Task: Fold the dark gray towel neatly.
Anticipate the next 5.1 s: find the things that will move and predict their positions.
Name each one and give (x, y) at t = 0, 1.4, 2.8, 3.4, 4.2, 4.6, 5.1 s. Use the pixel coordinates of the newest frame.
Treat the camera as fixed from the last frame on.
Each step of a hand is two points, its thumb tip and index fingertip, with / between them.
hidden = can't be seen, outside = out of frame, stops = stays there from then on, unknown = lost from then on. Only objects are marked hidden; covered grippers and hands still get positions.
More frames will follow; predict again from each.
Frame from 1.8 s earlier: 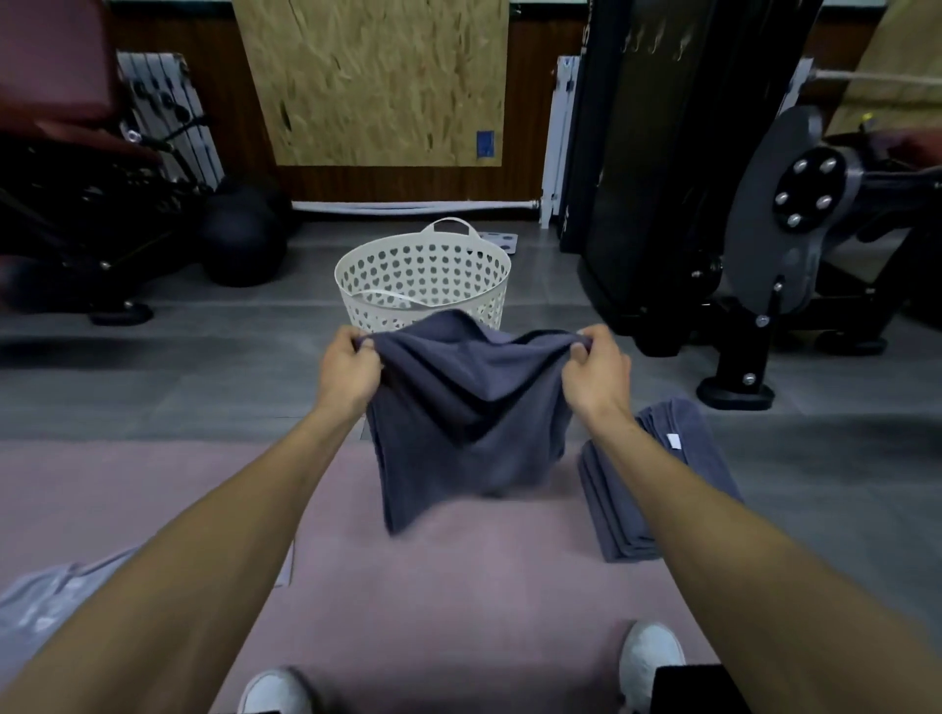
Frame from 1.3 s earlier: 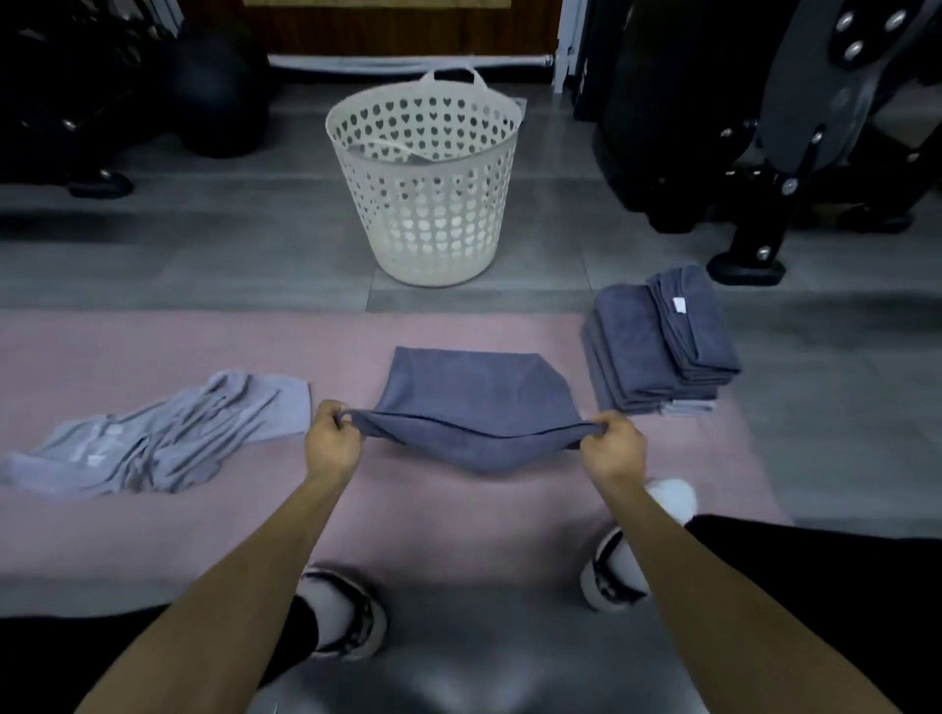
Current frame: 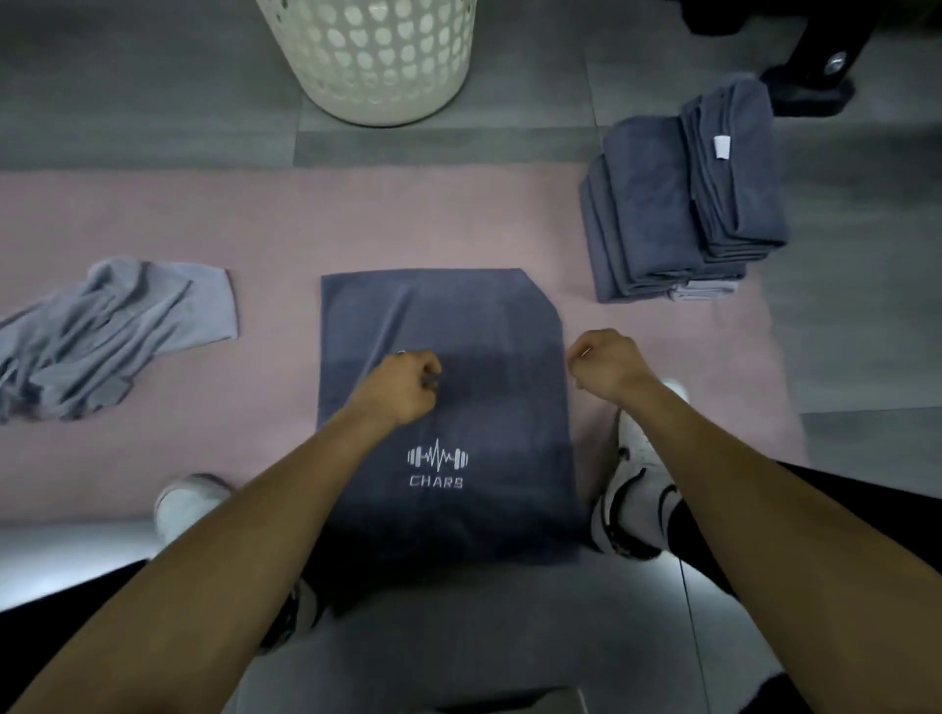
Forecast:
left hand: (426, 386)/(436, 374) (474, 352)/(479, 289) (473, 353)/(479, 289) (456, 420)/(466, 404) (441, 576)/(449, 521) (429, 540)/(443, 503) (409, 482)/(421, 461)
right hand: (580, 364)/(565, 367) (550, 299)/(534, 278) (563, 279)/(557, 267) (549, 424)/(548, 419) (576, 525)/(579, 527) (577, 523)/(560, 512) (585, 482)/(581, 475)

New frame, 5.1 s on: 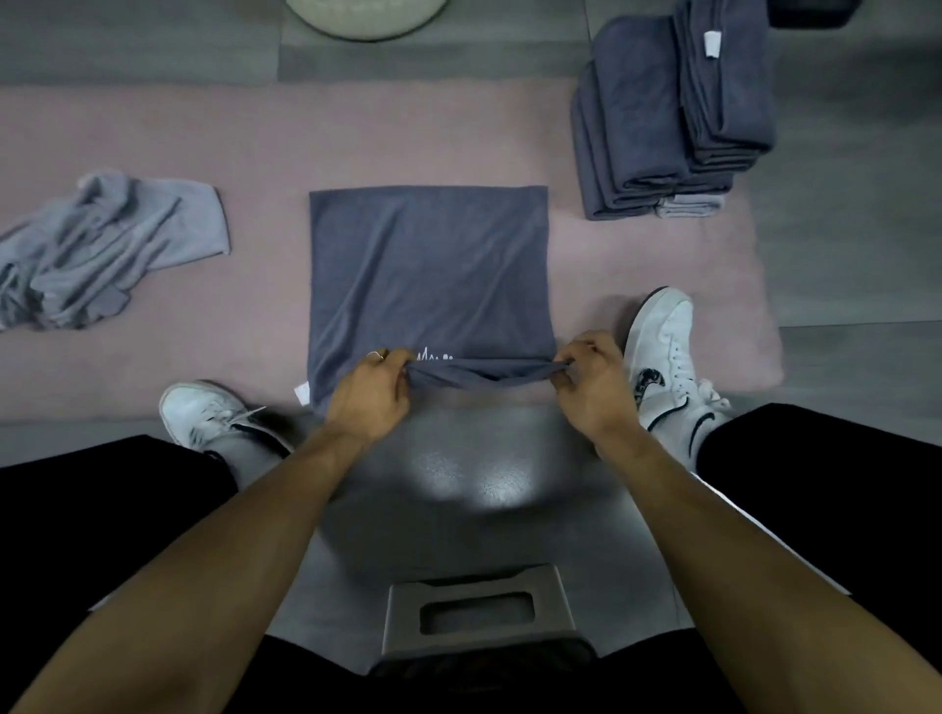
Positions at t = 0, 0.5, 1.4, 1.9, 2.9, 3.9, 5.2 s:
dark gray towel: (430, 294) (441, 251) (464, 261) (467, 246) (469, 252) (464, 247) (347, 124)
left hand: (396, 374)/(407, 357) (391, 212)/(399, 220) (515, 207)/(520, 203) (528, 198)/(532, 195) (533, 202)/(533, 198) (524, 171)/(526, 168) outside
right hand: (562, 373)/(559, 368) (531, 200)/(543, 204) (539, 213)/(542, 207) (546, 204)/(542, 204) (550, 208)/(544, 207) (554, 232)/(554, 242) (426, 47)/(450, 98)

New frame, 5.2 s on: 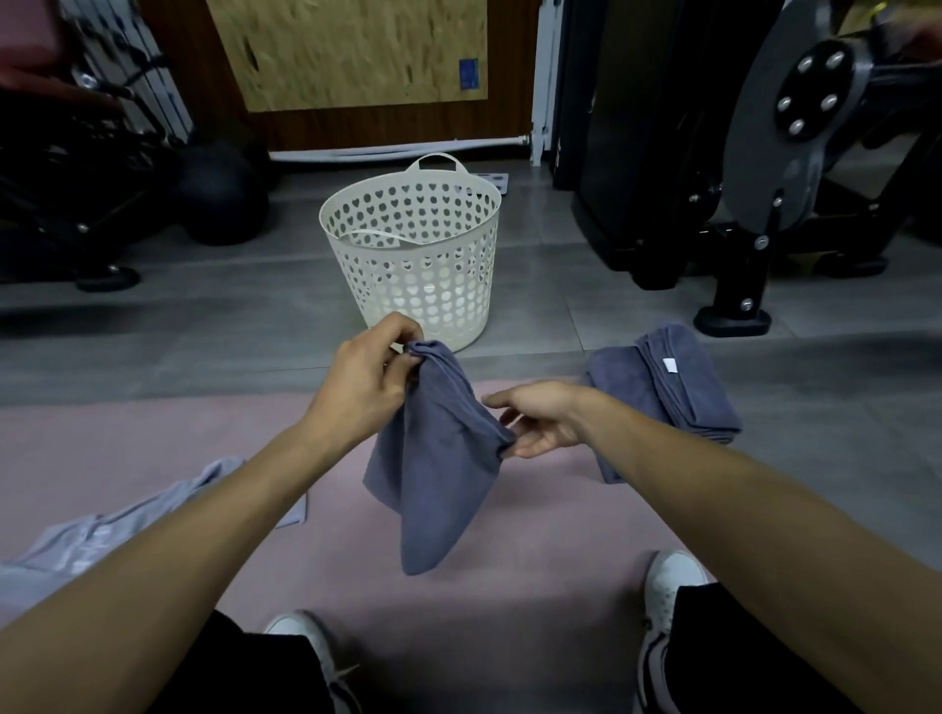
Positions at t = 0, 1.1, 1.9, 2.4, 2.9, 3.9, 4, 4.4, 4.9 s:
dark gray towel: (437, 453) (484, 446) (472, 458) (490, 332) (504, 495) (499, 545) stops
left hand: (405, 355)/(419, 348) (401, 368)/(411, 366) (396, 362)/(395, 358) (403, 307)/(419, 299) (421, 505)/(434, 509) (443, 494)/(438, 500) (445, 491)/(440, 498) (450, 524)/(445, 545) (449, 551)/(430, 547)
right hand: (486, 407)/(500, 428) (573, 369)/(576, 377) (569, 345)/(581, 361) (561, 293)/(568, 293) (571, 502)/(583, 500) (546, 489)/(554, 499) (548, 488)/(554, 497) (546, 518)/(558, 530) (555, 557)/(569, 567)

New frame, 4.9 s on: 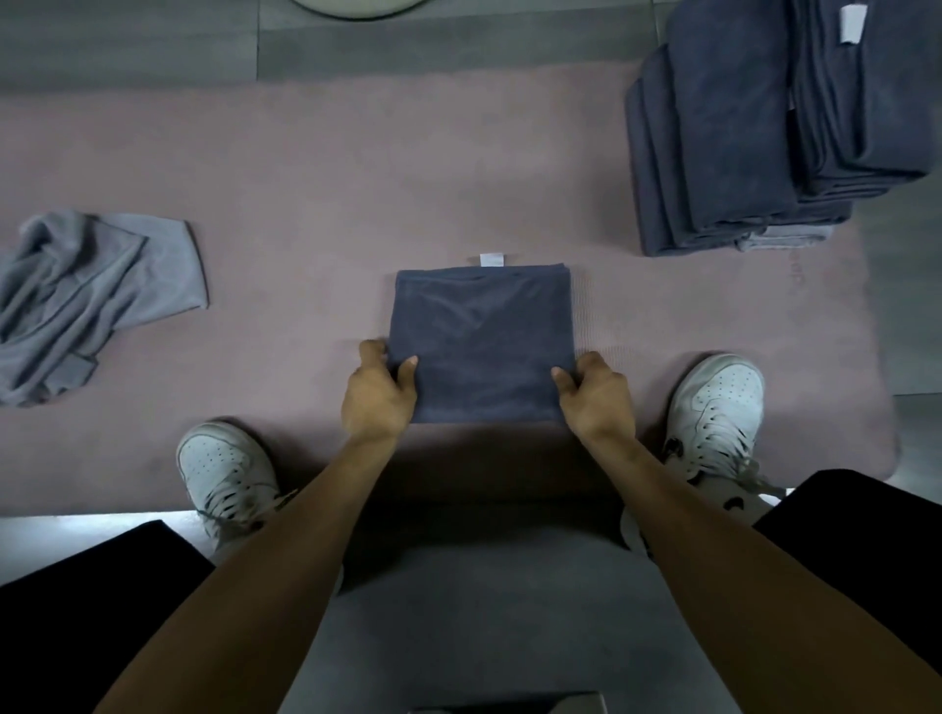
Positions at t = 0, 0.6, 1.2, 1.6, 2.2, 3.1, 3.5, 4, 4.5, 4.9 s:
dark gray towel: (483, 345) (485, 336) (481, 344) (477, 342) (495, 352) (438, 307) (449, 275) (460, 446) (445, 446) (437, 473)
left hand: (411, 358)/(386, 351) (465, 331)/(434, 284) (450, 285)/(442, 276) (425, 276)/(433, 257) (538, 298)/(536, 288) (343, 280)/(326, 269) (356, 330)/(352, 300) (394, 531)/(403, 482) (382, 507)/(402, 490) (388, 458)/(405, 406)
right hand: (558, 366)/(574, 377) (506, 337)/(525, 282) (522, 304)/(536, 256) (522, 307)/(539, 258) (548, 370)/(579, 328) (527, 262)/(550, 251) (554, 333)/(569, 310) (516, 521)/(515, 490) (524, 474)/(515, 444) (481, 452)/(477, 411)

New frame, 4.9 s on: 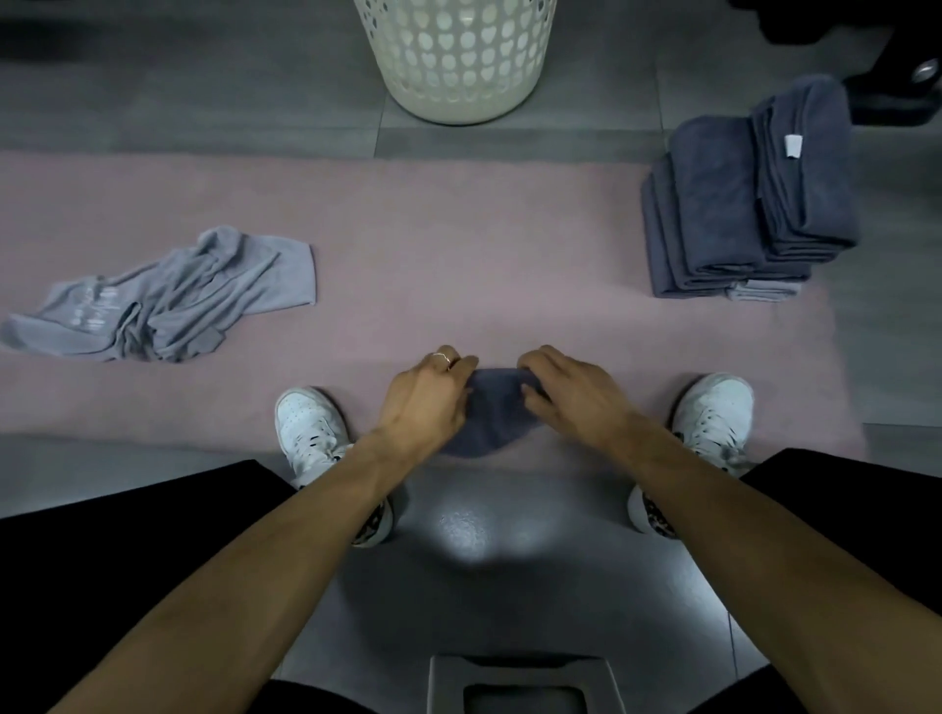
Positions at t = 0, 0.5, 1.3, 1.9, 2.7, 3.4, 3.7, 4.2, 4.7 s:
dark gray towel: (492, 408) (518, 283) (511, 402) (519, 410) (511, 419) (512, 426) (524, 366) (606, 270) (710, 175)
left hand: (459, 390)/(473, 358) (439, 317)/(467, 288) (461, 382)/(449, 377) (502, 394)/(496, 364) (480, 409)/(484, 374) (472, 420)/(483, 393) (487, 357)/(472, 312) (628, 272)/(573, 216) (730, 152)/(720, 92)
right hand: (526, 392)/(523, 369) (583, 324)/(572, 286) (560, 376)/(570, 373) (542, 376)/(549, 362) (528, 405)/(535, 380) (545, 442)/(537, 392) (568, 375)/(554, 345) (641, 290)/(640, 264) (759, 166)/(772, 132)

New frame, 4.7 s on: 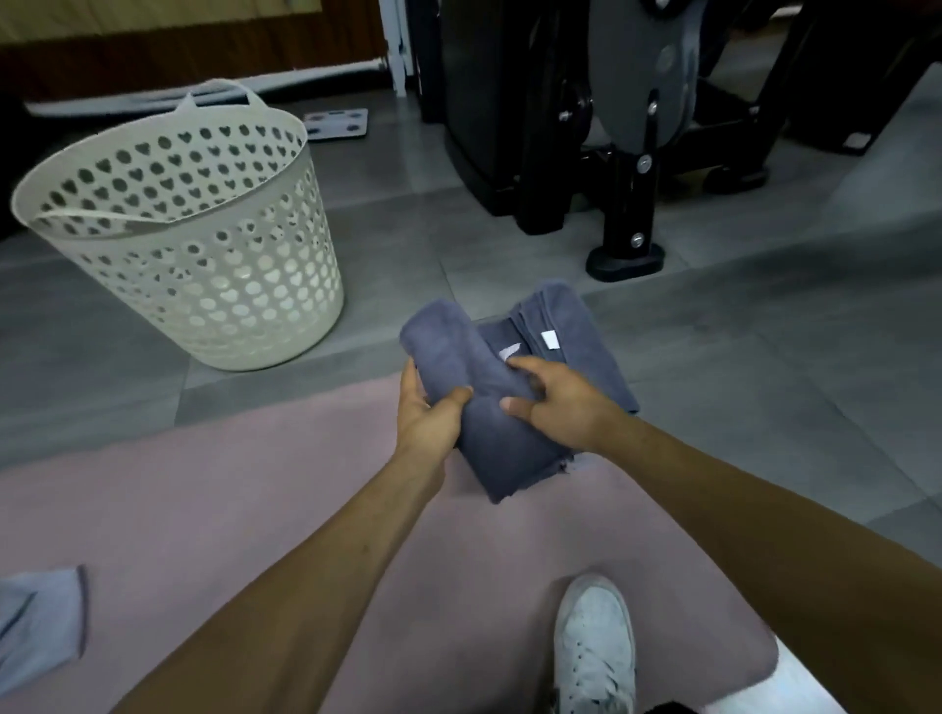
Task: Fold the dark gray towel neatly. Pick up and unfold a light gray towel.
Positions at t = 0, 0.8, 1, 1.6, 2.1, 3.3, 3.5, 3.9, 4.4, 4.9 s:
dark gray towel: (478, 395) (518, 366) (513, 386) stops
light gray towel: (37, 621) (37, 621) (37, 621) (37, 621) (37, 621) (37, 621) (37, 621) outside outside (263, 591)
left hand: (471, 390)/(438, 345) (520, 353)/(483, 326) (518, 369)/(474, 336) (532, 374)/(519, 337) (487, 374)/(500, 367) outside/(40, 677) (25, 707)/(75, 644) (36, 670)/(57, 656) outside (90, 693)/(113, 550)
right hand: (499, 400)/(504, 358) (566, 393)/(562, 357) (568, 379)/(566, 358) (553, 403)/(558, 374) (562, 376)/(556, 381) (30, 660)/(23, 664) (90, 640)/(84, 645) (118, 628)/(111, 631) (146, 698)/(136, 627) (220, 528)/(199, 556)

